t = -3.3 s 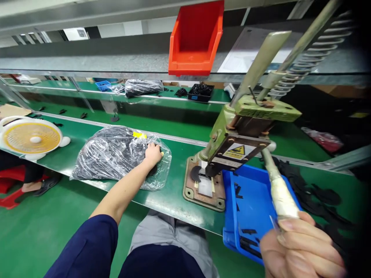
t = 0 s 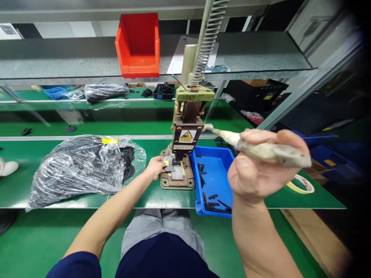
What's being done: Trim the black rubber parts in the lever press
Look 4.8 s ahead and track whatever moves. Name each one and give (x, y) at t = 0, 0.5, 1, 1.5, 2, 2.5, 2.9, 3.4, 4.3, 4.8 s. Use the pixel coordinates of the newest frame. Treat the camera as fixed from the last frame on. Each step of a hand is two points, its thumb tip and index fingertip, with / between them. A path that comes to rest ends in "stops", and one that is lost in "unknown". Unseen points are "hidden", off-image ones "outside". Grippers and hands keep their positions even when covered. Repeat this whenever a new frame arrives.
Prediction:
tape-wrapped press lever: (246, 144) (263, 124) stops
curved black rubber part: (169, 166) (166, 171) (169, 195) (173, 202) (171, 202) (166, 215) (164, 215) (166, 211) (129, 133) (117, 132)
left hand: (170, 164)/(168, 160) (165, 175)/(164, 170) (168, 194)/(170, 196) (161, 198)/(167, 198) (160, 198)/(166, 198) (158, 202)/(163, 206) (157, 204)/(163, 207) (158, 200)/(164, 202) (132, 140)/(130, 142) unknown
right hand: (239, 156)/(285, 133) (179, 177)/(178, 174) (167, 201)/(164, 206) (171, 199)/(167, 199) (171, 198)/(164, 195) (166, 208)/(165, 211) (167, 210)/(164, 212) (167, 208)/(165, 207) (200, 181)/(198, 176) unknown

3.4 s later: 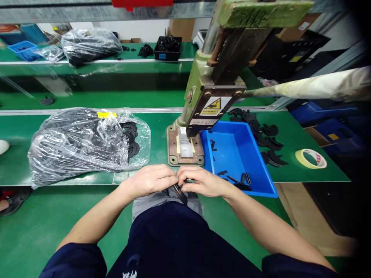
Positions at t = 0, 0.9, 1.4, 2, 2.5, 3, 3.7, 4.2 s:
curved black rubber part: (180, 193) (119, 100) (108, 99) (97, 99) stops
small black strip: hidden hidden hidden hidden (228, 170) (204, 186) (194, 183) (188, 175)
left hand: (172, 182)/(178, 184) (132, 113)/(130, 116) unknown
right hand: (182, 190)/(178, 188) (216, 160)/(212, 154) unknown

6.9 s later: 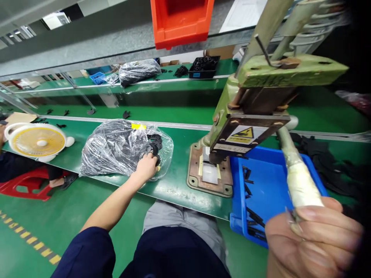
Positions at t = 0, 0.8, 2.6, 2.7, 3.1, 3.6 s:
tape-wrapped press lever: hidden (290, 181) (282, 181) (285, 181) (293, 180) (306, 180)
curved black rubber part: hidden (153, 161) (201, 158) (202, 158) (199, 162) (199, 162)
left hand: (157, 165)/(155, 162) (159, 154)/(153, 156) (205, 162)/(204, 159) (207, 162)/(203, 161) (172, 153)/(173, 153) (155, 172)/(157, 169)

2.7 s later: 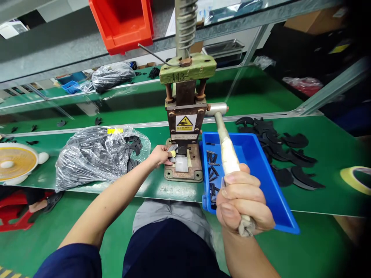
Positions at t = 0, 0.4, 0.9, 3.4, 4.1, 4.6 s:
tape-wrapped press lever: (227, 159) (221, 162) (224, 159) (218, 167) (222, 159) hidden
curved black rubber part: (172, 152) (171, 156) (171, 156) (175, 159) (171, 153) (160, 164)
left hand: (177, 155)/(173, 154) (147, 152)/(148, 152) (134, 173)/(136, 170) (179, 159)/(176, 153) (177, 154)/(172, 153) (166, 165)/(162, 163)

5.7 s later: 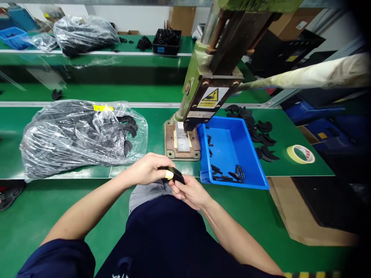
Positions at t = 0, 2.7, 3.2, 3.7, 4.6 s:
curved black rubber part: (175, 174) (95, 95) stops
small black strip: hidden hidden hidden (202, 170) (189, 176)
left hand: (174, 173)/(176, 175) (141, 124)/(139, 114) (156, 150)/(159, 143) (200, 187)/(200, 169) (179, 179)/(187, 178)

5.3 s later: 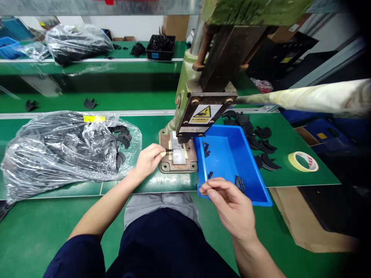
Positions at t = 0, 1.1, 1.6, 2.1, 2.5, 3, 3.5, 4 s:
tape-wrapped press lever: (316, 97) hidden hidden (245, 151) (252, 152) (255, 151) (257, 148) (259, 147)
small black strip: (169, 151) (178, 146) stops
curved black rubber part: hidden hidden hidden hidden (128, 150) (144, 144) (169, 150) (170, 150)
left hand: (164, 153)/(166, 154) (167, 150)/(175, 148) (153, 154)/(160, 150) (122, 143)/(119, 141) (128, 149)/(125, 146) (147, 151)/(144, 145) (176, 145)/(167, 145) (175, 145)/(168, 146)

